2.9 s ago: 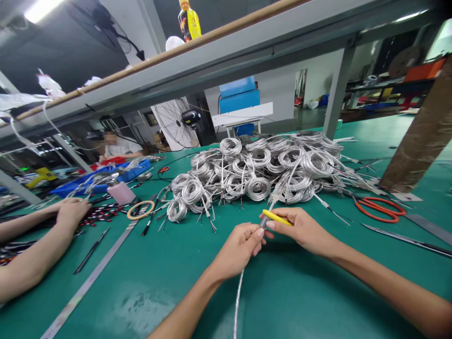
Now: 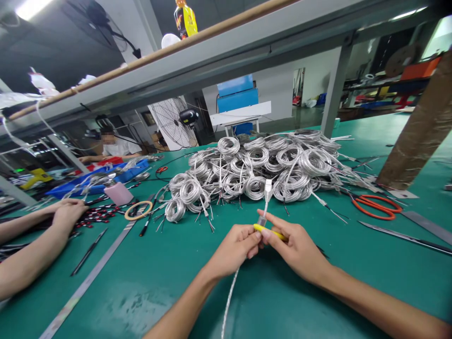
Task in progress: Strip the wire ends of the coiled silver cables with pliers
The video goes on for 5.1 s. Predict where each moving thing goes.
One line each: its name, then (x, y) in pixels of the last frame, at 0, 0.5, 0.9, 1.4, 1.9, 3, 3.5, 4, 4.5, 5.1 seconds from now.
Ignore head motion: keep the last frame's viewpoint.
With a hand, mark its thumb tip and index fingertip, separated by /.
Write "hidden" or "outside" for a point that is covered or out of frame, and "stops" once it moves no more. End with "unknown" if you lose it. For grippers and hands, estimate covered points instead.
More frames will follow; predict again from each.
coiled silver cable: (249, 245) (249, 248) (251, 247) (251, 248) (245, 248) (240, 247) (245, 255) (235, 248) (239, 244) (245, 247)
yellow-handled pliers: (287, 238) (287, 226) (291, 225) (290, 241) (292, 229) (335, 245) stops
slim black utility knife: (414, 240) (414, 240) (414, 240) (414, 240) (414, 240) (401, 234) (345, 225) (297, 217) (287, 224) (289, 227)
left hand: (267, 229)/(267, 247) (268, 229)/(271, 243) (266, 228)/(268, 230) (268, 230)/(271, 225) (269, 232)/(270, 233) (278, 236)/(276, 241) (285, 245)/(280, 236) (262, 218)/(256, 218) (255, 209)/(253, 216) (255, 208)/(248, 220)
right hand: (264, 230)/(257, 214) (269, 215)/(262, 222) (270, 216)/(262, 211) (265, 232)/(260, 211) (267, 214)/(264, 228) (396, 235)/(397, 230) unknown

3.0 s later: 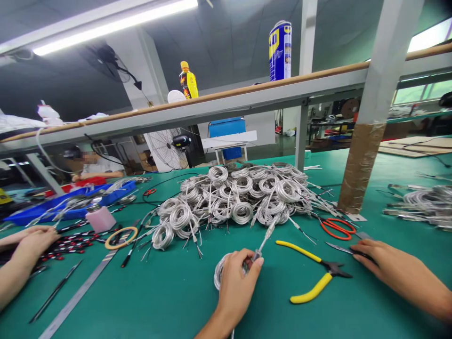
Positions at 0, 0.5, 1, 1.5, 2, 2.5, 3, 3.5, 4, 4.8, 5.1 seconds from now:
coiled silver cable: (229, 272) (234, 281) (225, 274) (228, 268) (233, 271) stops
slim black utility knife: (360, 254) (318, 247) (278, 240) (270, 247) (271, 250) (266, 258) (266, 260) (266, 259) (267, 256) (262, 250) (262, 254)
left hand: (262, 259)/(260, 264) (268, 268)/(264, 260) (248, 242)/(244, 243) (242, 234)/(241, 241) (242, 233)/(236, 245) (239, 235)/(239, 243) stops

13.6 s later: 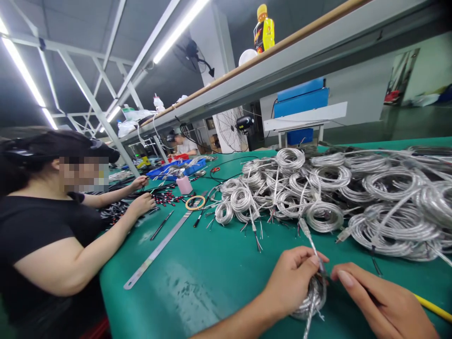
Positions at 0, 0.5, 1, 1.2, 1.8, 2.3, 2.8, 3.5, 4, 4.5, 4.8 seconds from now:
slim black utility knife: (369, 296) (365, 305) (361, 316) (358, 316) (356, 318) (357, 314) (360, 316) (377, 290) (381, 301) (384, 312) (381, 305)
left hand: (325, 257)/(333, 265) (321, 259)/(333, 260) (329, 259)/(333, 261) (334, 260)/(333, 260) (333, 258)/(333, 256) (334, 259)/(334, 259) (338, 262)/(331, 261) (335, 260)/(338, 258) (339, 254)/(331, 263) (326, 252)/(323, 262) (324, 247)/(322, 259)

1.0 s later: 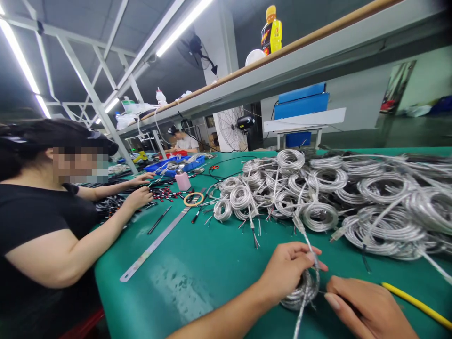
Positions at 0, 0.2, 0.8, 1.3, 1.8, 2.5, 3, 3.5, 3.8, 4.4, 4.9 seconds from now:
slim black utility knife: (351, 308) (349, 308) (347, 310) (347, 306) (350, 308) (367, 285) (370, 295) (373, 305) (369, 299) (363, 295) (362, 294)
left hand: (324, 255)/(328, 257) (329, 256)/(328, 256) (328, 254)/(327, 254) (329, 255)/(329, 256) (332, 258)/(326, 257) (329, 256)/(332, 255) (334, 250)/(325, 260) (321, 249)/(318, 258) (320, 244)/(317, 256) (321, 248)/(320, 260) (322, 248)/(321, 261)
right hand: (327, 298)/(338, 316) (325, 295)/(333, 312) (320, 295)/(326, 311) (321, 296)/(322, 309) (325, 293)/(327, 308) (338, 266)/(334, 283) (339, 278)/(338, 287) (342, 292)/(347, 300) (338, 284)/(342, 294) (331, 282)/(337, 294) (330, 282)/(333, 292)

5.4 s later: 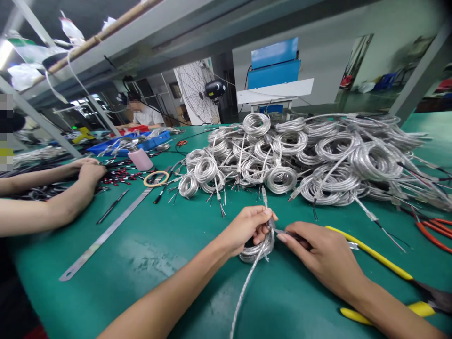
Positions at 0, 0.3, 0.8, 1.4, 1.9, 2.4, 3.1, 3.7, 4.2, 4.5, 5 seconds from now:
slim black utility knife: (307, 240) (307, 240) (302, 231) (298, 233) (300, 233) (299, 234) (298, 234) (297, 232) (295, 231) (296, 231) (299, 232)
left hand: (277, 210)/(276, 222) (275, 210)/(277, 222) (266, 203)/(270, 214) (266, 205)/(270, 216) (266, 203)/(270, 215) (268, 206)/(271, 217) (270, 207)/(273, 218) (268, 205)/(271, 217) stops
right hand: (282, 236)/(284, 240) (284, 236)/(285, 238) (282, 225)/(281, 220) (277, 227)/(276, 232) (278, 225)/(276, 229) (278, 226)/(276, 230) (276, 228)/(274, 231) (279, 228)/(275, 234) (275, 230)/(272, 228) stops

